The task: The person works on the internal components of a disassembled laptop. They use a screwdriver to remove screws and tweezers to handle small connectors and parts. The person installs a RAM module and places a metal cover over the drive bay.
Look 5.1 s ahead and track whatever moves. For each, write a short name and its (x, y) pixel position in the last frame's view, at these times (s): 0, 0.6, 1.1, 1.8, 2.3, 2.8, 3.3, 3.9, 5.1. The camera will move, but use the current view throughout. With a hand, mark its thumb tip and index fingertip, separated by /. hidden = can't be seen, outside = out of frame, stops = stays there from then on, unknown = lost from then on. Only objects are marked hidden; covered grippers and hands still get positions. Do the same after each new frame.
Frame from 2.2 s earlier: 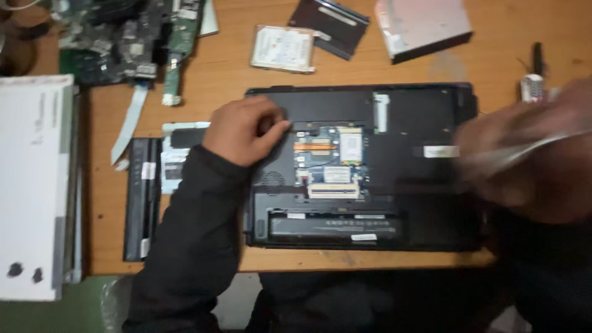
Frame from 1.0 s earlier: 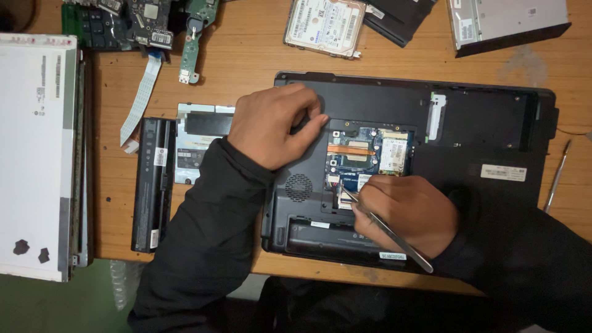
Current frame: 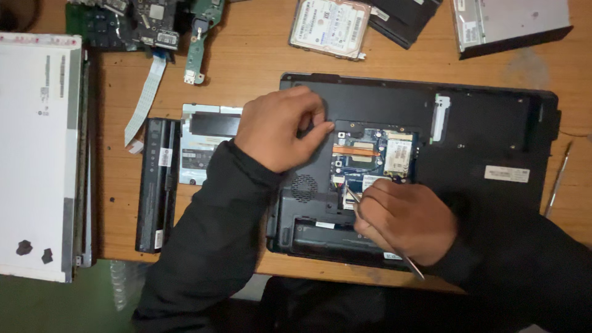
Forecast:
right hand: (357, 228)/(368, 218) (365, 220)/(374, 215) (359, 222)/(376, 218) (357, 221)/(372, 216) (359, 217)/(371, 215) (359, 221)/(378, 219) (357, 218)/(376, 217) stops

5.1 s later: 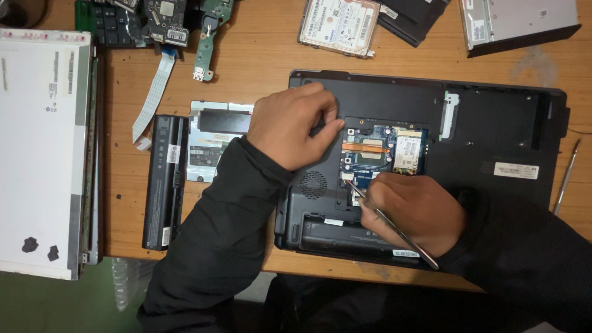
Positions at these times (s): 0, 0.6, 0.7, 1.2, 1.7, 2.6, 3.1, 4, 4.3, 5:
metal tweezers: (394, 227) (396, 226) (396, 225) (392, 222) (394, 226) (389, 238) (423, 246) (414, 215) (405, 212) (407, 210)
right hand: (363, 211)/(380, 208) (365, 214)/(381, 208) (366, 215)/(381, 207) (363, 211)/(378, 206) (365, 215)/(381, 210) (365, 223)/(375, 218) (392, 224)/(384, 209) (380, 205)/(383, 194) (376, 202)/(377, 192) (375, 203)/(377, 191)

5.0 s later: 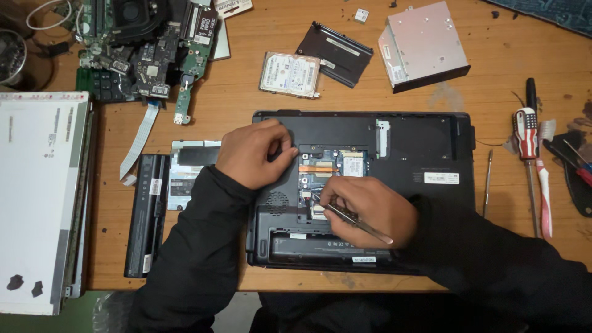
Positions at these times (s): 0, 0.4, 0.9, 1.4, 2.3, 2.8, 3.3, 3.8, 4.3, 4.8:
metal tweezers: (353, 220) (354, 223) (354, 224) (354, 224) (567, 219) (554, 207) (541, 203) (532, 207) stops
left hand: (294, 153)/(283, 150) (294, 152)/(283, 151) (294, 152)/(282, 152) (295, 151)/(283, 152) (293, 151)/(282, 151) (294, 150)/(282, 147) (290, 145)/(282, 142) (268, 118)/(262, 112) (291, 102)/(270, 64) (298, 98)/(289, 50)
right hand: (327, 216)/(327, 206) (329, 218)/(328, 207) (330, 219)/(327, 210) (330, 219)/(329, 209) (539, 192)/(561, 179) (541, 220)/(550, 187) (531, 220)/(533, 201) (522, 212)/(546, 194) (511, 218)/(544, 196) (514, 213)/(537, 194)

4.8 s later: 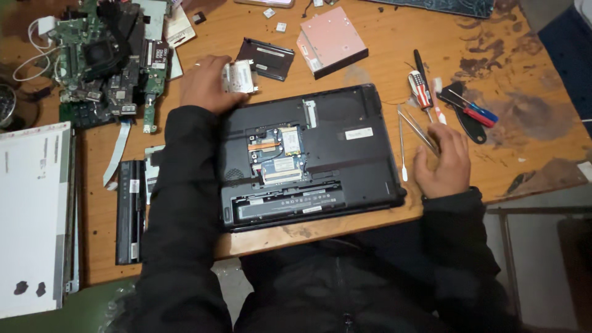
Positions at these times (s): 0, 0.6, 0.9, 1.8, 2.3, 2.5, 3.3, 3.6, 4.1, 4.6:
hard drive in perforated metal caddy: (233, 78) (274, 121) (304, 148) (347, 106) (344, 98) (340, 102) (341, 106) (340, 107) (339, 110) (337, 112)
left hand: (244, 96)/(229, 60) (255, 102)/(277, 113) (300, 118)/(308, 134) (295, 108)/(296, 97) (298, 107)/(298, 96) (300, 109)/(298, 97) (302, 115)/(296, 96) (306, 127)/(301, 91) (317, 140)/(310, 91) (321, 138)/(285, 93)
right hand: (423, 148)/(432, 128) (368, 131)/(372, 108) (327, 132)/(324, 114) (373, 88)/(377, 93) (368, 84)/(374, 88) (365, 87)/(370, 90) (357, 93)/(369, 98) (357, 91)/(372, 99) (354, 96)/(367, 103) (349, 97)/(367, 105)

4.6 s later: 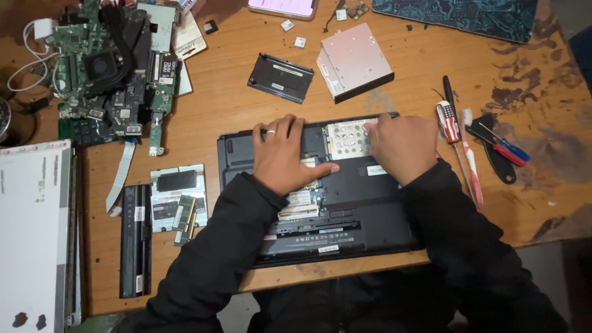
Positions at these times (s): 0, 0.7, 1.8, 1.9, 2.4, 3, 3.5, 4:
hard drive in perforated metal caddy: (354, 139) (348, 140) (348, 141) (347, 143) (342, 147) stops
green RAM module: (186, 216) (186, 216) (186, 216) (186, 216) (186, 216) (175, 223) (254, 199) (294, 179)
left hand: (337, 171)/(300, 120) (337, 172)/(300, 125) (333, 162)/(307, 122) (315, 138)/(291, 105) (134, 216)/(127, 205) (178, 235)/(163, 220) (242, 219)/(234, 198) (295, 191)/(294, 169)
right hand: (368, 126)/(387, 134) (369, 119)/(379, 131) (366, 122)/(382, 136) (366, 123)/(381, 134) (383, 121)/(388, 131) (373, 123)/(379, 138) (310, 192)/(307, 169) (302, 185)/(304, 168)

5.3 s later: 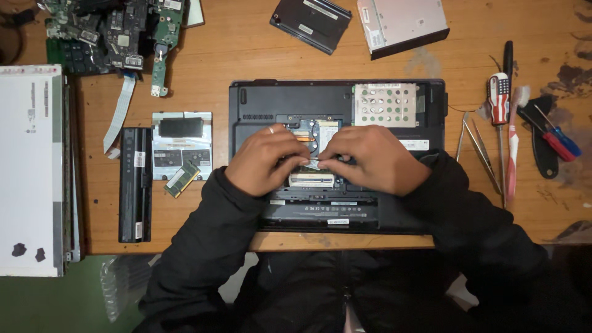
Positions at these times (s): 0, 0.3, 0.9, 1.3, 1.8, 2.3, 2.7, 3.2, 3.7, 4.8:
left hand: (304, 162)/(306, 157) (302, 162)/(305, 157) (303, 162)/(308, 155) (305, 165)/(307, 159) (294, 164)/(309, 158) (304, 185)/(308, 168) (309, 189)/(307, 167) (310, 188)/(310, 168) (249, 139)/(243, 126) (184, 182)/(172, 177)
right hand: (323, 170)/(325, 159) (321, 171)/(325, 161) (324, 167)/(329, 159) (323, 170)/(332, 162) (335, 171)/(330, 162) (337, 179)/(331, 167) (325, 186)/(324, 162) (329, 187)/(326, 170) (347, 127)/(340, 123) (339, 143)/(337, 139)

